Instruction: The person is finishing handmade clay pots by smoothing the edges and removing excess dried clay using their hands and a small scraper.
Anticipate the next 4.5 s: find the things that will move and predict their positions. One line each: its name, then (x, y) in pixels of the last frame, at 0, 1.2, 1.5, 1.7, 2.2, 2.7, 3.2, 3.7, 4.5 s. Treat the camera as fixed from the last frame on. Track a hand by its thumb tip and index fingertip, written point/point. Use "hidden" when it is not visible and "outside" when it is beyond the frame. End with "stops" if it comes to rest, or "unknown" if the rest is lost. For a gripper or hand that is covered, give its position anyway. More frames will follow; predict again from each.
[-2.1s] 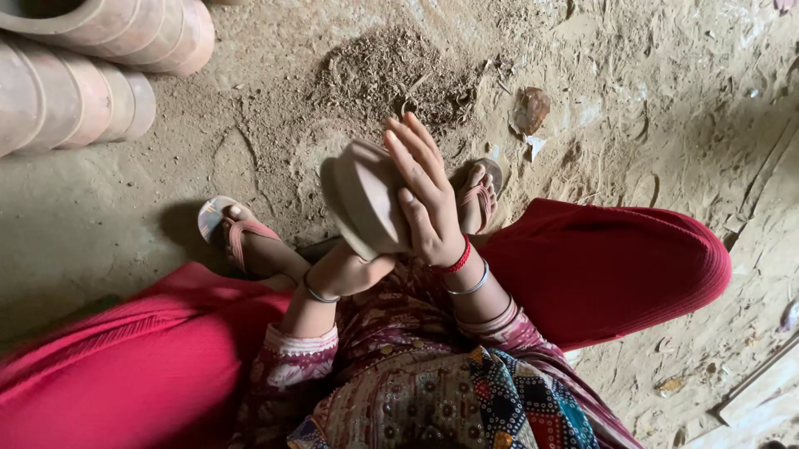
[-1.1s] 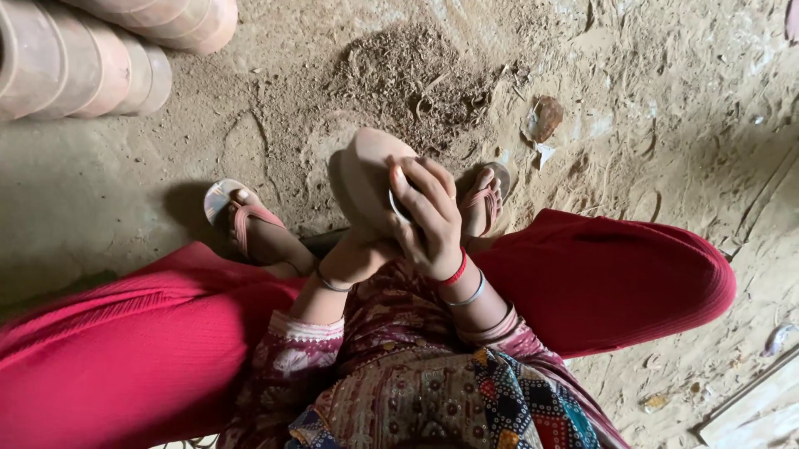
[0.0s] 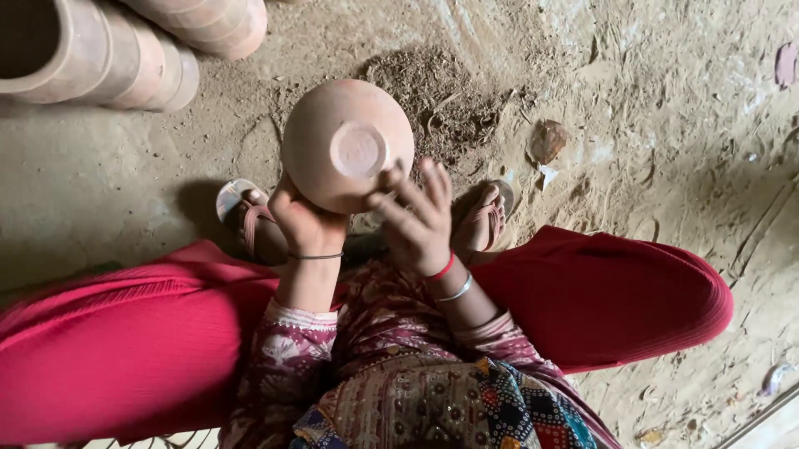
tan clay bowl: (347, 145) (378, 187) (375, 179) (372, 179) (386, 194) (399, 198) (405, 208) (392, 202) (392, 198)
metal ring scraper: hidden (457, 187) (466, 192) (451, 202) (462, 190) (469, 183) (475, 193) (448, 206) (473, 171)
left hand: (287, 166)/(310, 137) (308, 180)/(334, 159) (300, 177)/(334, 153) (305, 176)/(334, 153) (322, 179)/(349, 175) (335, 190)/(354, 202) (381, 204)/(376, 218) (380, 198)/(363, 233) (352, 190)/(348, 228)
right hand: (383, 206)/(372, 193) (440, 190)/(453, 159) (457, 207)/(468, 162) (435, 216)/(446, 173) (447, 199)/(452, 166) (456, 186)/(464, 159) (473, 215)/(459, 178) (431, 225)/(431, 193) (483, 179)/(462, 162)

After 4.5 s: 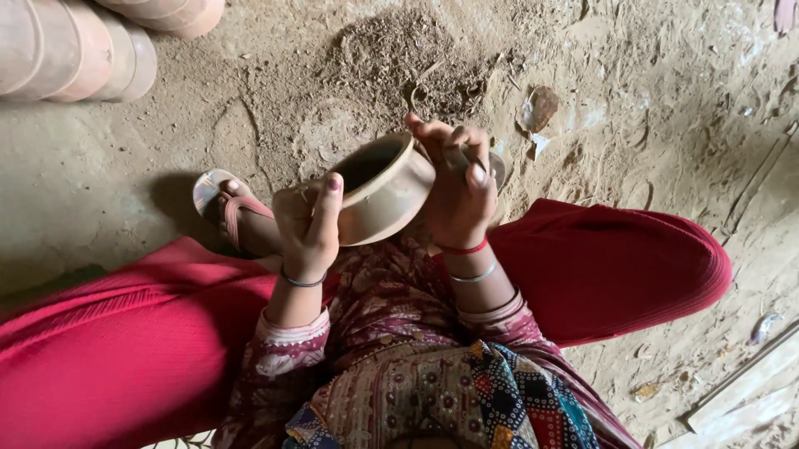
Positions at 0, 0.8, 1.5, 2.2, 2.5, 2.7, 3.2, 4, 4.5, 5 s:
tan clay bowl: (378, 191) (382, 208) (375, 200) (371, 193) (371, 190) (372, 191) (372, 190) (370, 193) (378, 190) (370, 177)
metal ring scraper: (463, 160) (473, 208) (429, 205) (406, 204) (413, 203) (405, 204) (433, 204) (405, 190) (424, 158) (401, 194)
left hand: (335, 183)/(333, 223) (347, 231)/(339, 216) (354, 191)/(335, 233) (354, 176)/(343, 216) (356, 176)/(348, 217) (352, 176)/(347, 217) (338, 175)/(338, 216) (349, 177)/(345, 212) (371, 195)/(362, 146) (359, 186)/(364, 144)
right hand: (474, 168)/(451, 150) (472, 232)/(447, 207) (411, 227)/(412, 193) (382, 217)/(392, 182) (391, 220)/(396, 179) (378, 213)/(394, 178) (425, 223)/(412, 192) (382, 202)/(387, 172) (445, 145)/(412, 145) (380, 208)/(381, 175)

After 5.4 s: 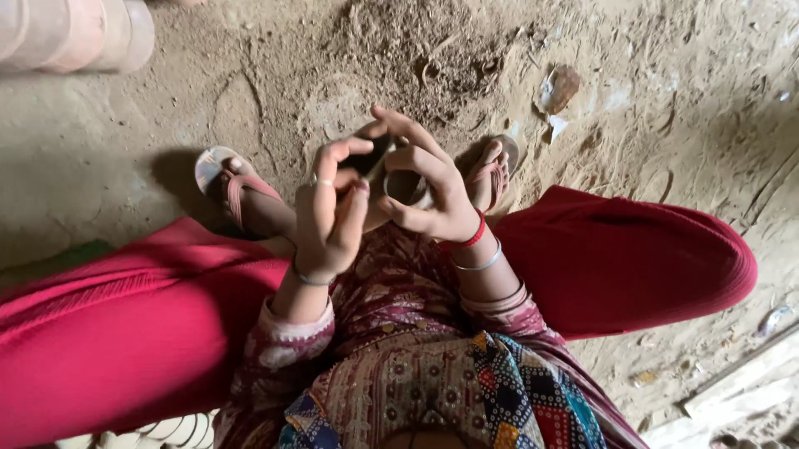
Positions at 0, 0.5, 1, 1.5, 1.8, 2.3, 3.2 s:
tan clay bowl: (372, 172) (387, 182) (387, 196) (358, 143) (370, 132) (368, 146) (370, 124)
metal ring scraper: (406, 186) (437, 147) (469, 126) (440, 149) (423, 162) (398, 181) hidden
left hand: (360, 180)/(352, 137) (402, 205)/(395, 179) (339, 196)/(311, 220) (356, 166)/(363, 141) (365, 168)/(364, 149) (363, 168)/(371, 168) (396, 172)/(377, 162)
right hand: (383, 202)/(387, 171) (458, 153)/(433, 133) (502, 155)/(463, 100) (407, 120)/(366, 117) (388, 146)/(409, 110) (367, 195)/(391, 166) (408, 128)/(387, 115)

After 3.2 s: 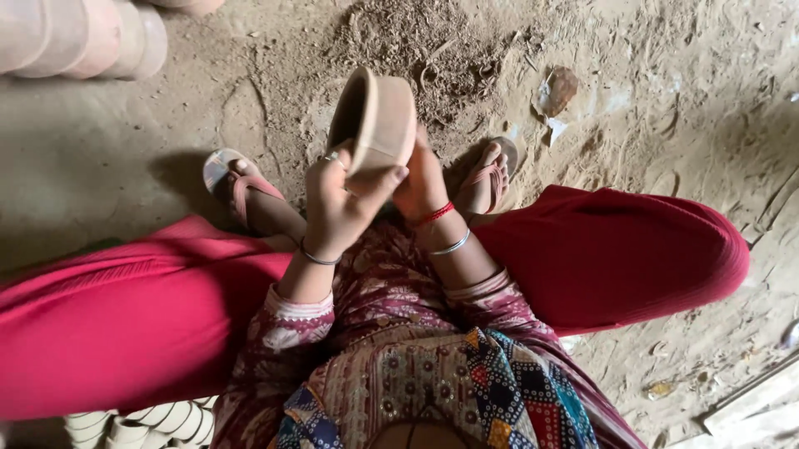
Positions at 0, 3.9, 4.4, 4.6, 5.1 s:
metal ring scraper: hidden (699, 157) (612, 203) (611, 211) hidden
right hand: (411, 129)/(390, 117) (715, 153)/(728, 121) (648, 200)/(634, 155) (652, 209)/(625, 165) (418, 126)/(419, 111)

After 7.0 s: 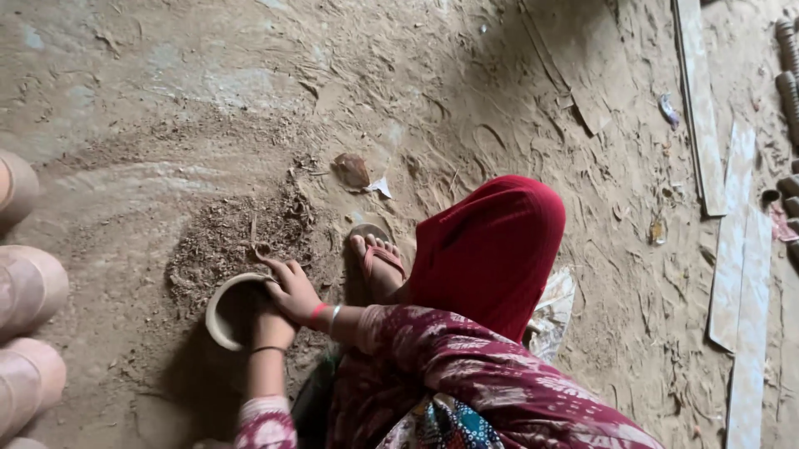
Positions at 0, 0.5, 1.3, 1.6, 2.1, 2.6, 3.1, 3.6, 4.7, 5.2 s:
pinkish clay bowl with rough base: (243, 312) (260, 313) (232, 291) (228, 300) (221, 292) (222, 289) (209, 304) (178, 405) (175, 396) (175, 394)
metal ring scraper: hidden hidden hidden hidden hidden hidden hidden (179, 393) (199, 413) (215, 397)
left hand: (300, 314)/(280, 293) (285, 302)/(279, 282) (282, 283)/(280, 272) (252, 284)/(257, 276) (246, 306)/(242, 294) (232, 285)/(228, 287) (148, 335)/(186, 343) (162, 396)/(199, 399) (150, 403)/(184, 391) (137, 408)/(177, 399)
right hand: (267, 282)/(266, 255) (226, 353)/(212, 337) (221, 266)/(194, 252) (215, 342)/(200, 335) (228, 265)/(218, 242) (185, 366)/(159, 373) (233, 256)/(228, 262) (172, 399)/(149, 353) (189, 429)/(164, 388) (207, 420)/(183, 381)

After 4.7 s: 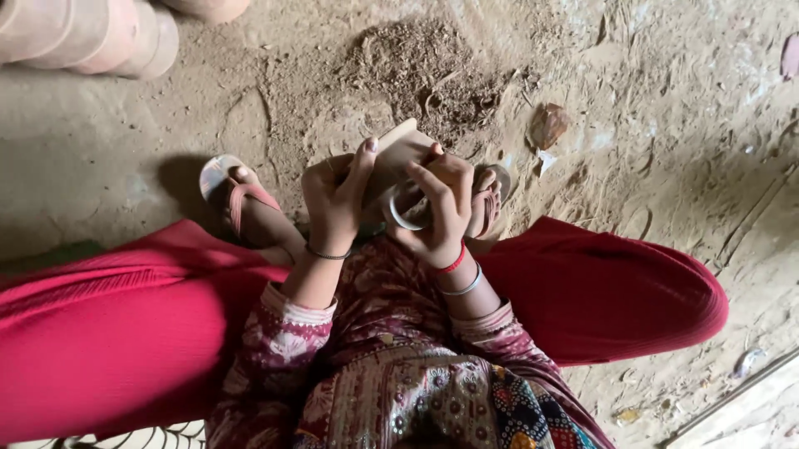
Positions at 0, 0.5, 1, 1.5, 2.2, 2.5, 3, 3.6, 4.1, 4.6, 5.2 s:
pinkish clay bowl with rough base: (393, 168) (387, 165) (394, 175) (424, 177) (395, 175) (392, 172) (372, 149) (383, 168) (406, 163) (386, 172) (376, 173)
metal ring scraper: (411, 206) (423, 208) (412, 185) (420, 183) (431, 179) (433, 184) (417, 210) (407, 193) (488, 146) (456, 163) (462, 171)
left hand: (365, 146)/(375, 166) (344, 135)/(363, 163) (375, 163)/(379, 176) (406, 185)/(401, 194) (391, 166)/(389, 189) (391, 167)/(382, 198) (334, 140)/(344, 177) (333, 139)/(353, 171) (339, 141)/(376, 127) (390, 237)/(403, 165) (374, 245)/(381, 173)
right hand: (388, 204)/(420, 160) (396, 213)/(419, 170) (386, 199)/(419, 144) (481, 153)/(447, 137) (407, 192)/(440, 138) (401, 201)/(438, 147) (391, 221)/(417, 170) (377, 217)/(411, 158) (514, 158)/(491, 112) (457, 188)/(439, 129) (461, 182)/(475, 148)

